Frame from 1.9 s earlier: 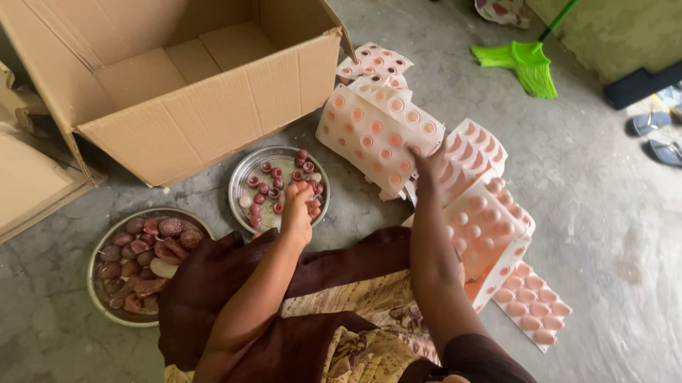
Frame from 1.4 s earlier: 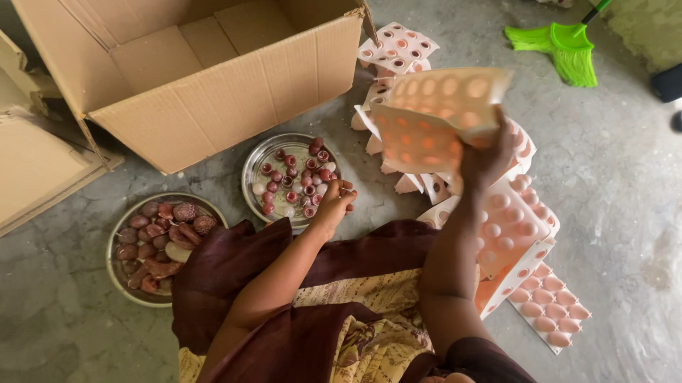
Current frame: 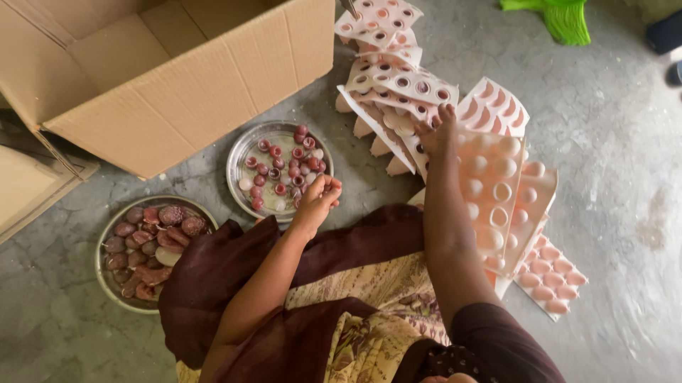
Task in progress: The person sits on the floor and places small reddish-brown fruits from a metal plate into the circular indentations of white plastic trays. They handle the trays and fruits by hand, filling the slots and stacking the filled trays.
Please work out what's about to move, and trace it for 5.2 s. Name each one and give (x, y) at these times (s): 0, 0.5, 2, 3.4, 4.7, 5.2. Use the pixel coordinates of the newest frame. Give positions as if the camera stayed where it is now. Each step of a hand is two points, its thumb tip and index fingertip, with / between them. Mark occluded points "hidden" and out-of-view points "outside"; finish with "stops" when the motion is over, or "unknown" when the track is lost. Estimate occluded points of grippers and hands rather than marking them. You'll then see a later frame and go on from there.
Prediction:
white silicone mold with red-filled round cavities: (396, 102) (396, 102) (391, 113) (312, 207) (295, 222) (301, 219)
left hand: (340, 189)/(340, 188) (342, 191)/(342, 189) (343, 193)/(341, 192) (330, 191)/(315, 165) (293, 175)/(303, 171) (296, 177)/(306, 184)
right hand: (443, 104)/(444, 102) (451, 98)/(447, 96) (406, 134)/(418, 113) (327, 178)/(310, 170) (320, 178)/(322, 192) (329, 167)/(326, 185)

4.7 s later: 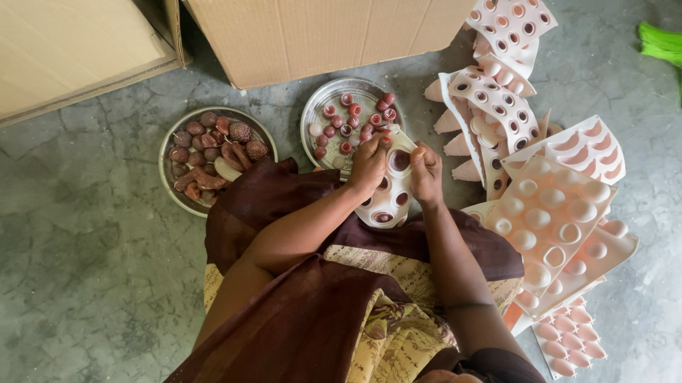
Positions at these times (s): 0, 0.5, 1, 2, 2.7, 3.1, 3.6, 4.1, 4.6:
white silicone mold with red-filled round cavities: (388, 181) (391, 182) (399, 178) (410, 169) (397, 186) (410, 163) (397, 174) (386, 174) (385, 176)
left hand: (388, 136)/(396, 135) (389, 138)/(392, 149) (412, 174)/(400, 168) outside outside (445, 224)/(446, 220) (388, 136)/(390, 134) (384, 137)/(390, 138) (378, 137)/(386, 146)
right hand: (417, 149)/(408, 163) (428, 141)/(414, 158) (428, 137)/(430, 156) (446, 129)/(437, 145) (423, 142)/(419, 159) (456, 140)/(441, 156) (413, 137)/(414, 154) (381, 168)/(384, 144) (388, 171)/(389, 151)

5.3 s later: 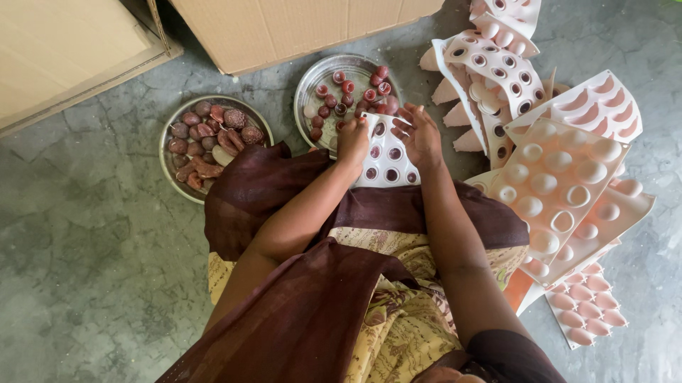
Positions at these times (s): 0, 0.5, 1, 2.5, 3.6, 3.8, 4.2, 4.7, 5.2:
white silicone mold with red-filled round cavities: (386, 152) (378, 154) (380, 153) (386, 153) (383, 144) (377, 140) (379, 142) (387, 162) (382, 146)
small reddish-brown hollow ball: hidden hidden hidden hidden (402, 127) (395, 118) (417, 106) (400, 109) hidden
left hand: (364, 119)/(369, 130) (383, 122)/(375, 124) (387, 141)/(384, 137) (384, 130)/(383, 126) (380, 118)/(385, 113) (374, 112)/(376, 108) (371, 117)/(361, 113) (367, 167)/(378, 144) (380, 141)/(378, 138)
right hand: (421, 108)/(405, 107) (388, 126)/(388, 128) (401, 107)/(396, 117) (400, 132)/(397, 122) (409, 112)/(403, 116) (399, 115)/(396, 101) (424, 105)/(416, 99) (401, 107)/(400, 104) (402, 96)/(393, 92)

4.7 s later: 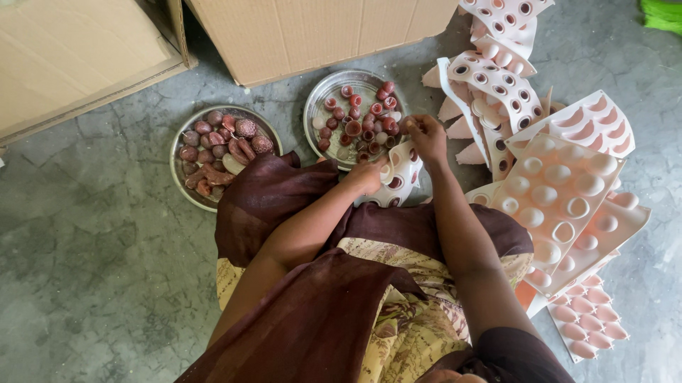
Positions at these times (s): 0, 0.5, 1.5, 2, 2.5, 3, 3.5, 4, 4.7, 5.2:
white silicone mold with red-filled round cavities: (394, 176) (390, 160) (380, 137) (390, 134) (388, 137) (388, 139) (390, 139) (391, 151) (385, 135) (387, 151)
small reddish-brown hollow ball: hidden (386, 167) (383, 139) (387, 138) (392, 138) (396, 137) (397, 137) (399, 147) (399, 126) (418, 124)
left hand: (374, 180)/(385, 159) (388, 155)/(386, 153) (379, 120)/(382, 122) (391, 141)/(383, 132) (381, 139)/(384, 125) (385, 132)/(390, 128) (393, 131)/(389, 126) (389, 135)/(384, 143) (380, 126)/(384, 132) (373, 166)/(383, 165)
right hand: (409, 123)/(408, 121) (411, 113)/(402, 110) (392, 142)/(395, 137) (398, 134)/(404, 129) (394, 134)/(403, 121) (410, 125)/(403, 122) (406, 121)/(404, 125) (406, 124)/(407, 138) (398, 130)/(397, 109) (426, 118)/(423, 112)

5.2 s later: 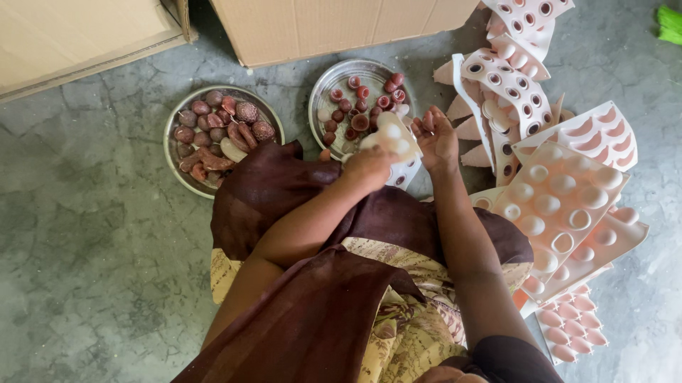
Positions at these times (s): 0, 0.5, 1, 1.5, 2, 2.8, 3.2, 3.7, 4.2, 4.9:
white silicone mold with red-filled round cavities: (394, 149) (388, 151) (385, 127) (399, 123) (395, 121) (386, 126) stops
left hand: (379, 163)/(389, 162) (386, 176)/(391, 175) (362, 105)/(362, 94) (385, 110)/(373, 116) (382, 114)/(379, 122) (377, 109)/(384, 108) (376, 110)/(380, 109) (370, 115)/(374, 122) (368, 112)/(377, 123) (357, 112)/(368, 117)
right hand: (436, 116)/(433, 110) (442, 105)/(421, 99) (395, 137)/(399, 118) (394, 133)/(405, 114) (386, 136)/(394, 126) (387, 142)/(392, 124) (381, 143)/(379, 117) (382, 133)/(386, 113) (378, 144)/(374, 124) (381, 135)/(386, 122)

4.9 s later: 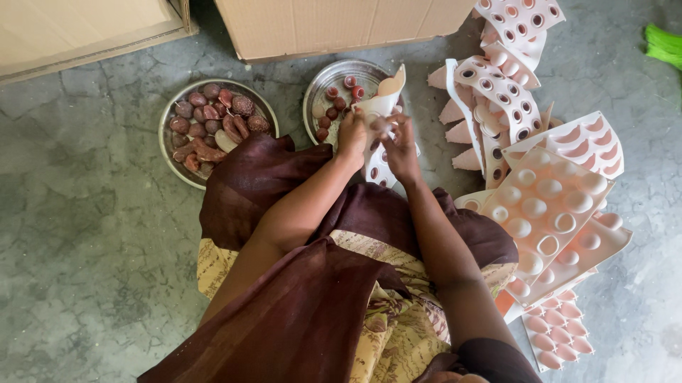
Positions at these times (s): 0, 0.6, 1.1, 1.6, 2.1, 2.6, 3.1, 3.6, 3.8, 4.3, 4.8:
white silicone mold with red-filled round cavities: (382, 128) (364, 129) (369, 144) (363, 130) (368, 124) (369, 124) (384, 127) (383, 127) (384, 127) (383, 126) (373, 128)
small reddish-brown hollow ball: (379, 124) (415, 115) hidden hidden hidden hidden hidden hidden hidden hidden hidden
small reddish-brown hollow ball: hidden hidden hidden hidden (367, 131) (368, 126) (378, 133) (369, 136) (373, 136) (371, 133) (420, 115)
left hand: (358, 111)/(369, 116) (356, 137)/(335, 127) (365, 159)/(340, 146) (357, 138)/(352, 133) (355, 119)/(360, 124) (351, 110)/(362, 112) (375, 120)/(374, 115) (360, 110)/(369, 122) (362, 110)/(370, 121) (357, 109)/(368, 118) (351, 115)/(363, 115)
right hand: (381, 133)/(387, 119) (417, 118)/(418, 112) (412, 108)/(397, 101) (387, 123)/(383, 124) (362, 145)/(368, 115) (361, 140)/(378, 118) (372, 139)/(393, 137) (368, 149)/(386, 142) (372, 149)/(382, 139) (365, 145)/(393, 132) (410, 123)/(421, 106)

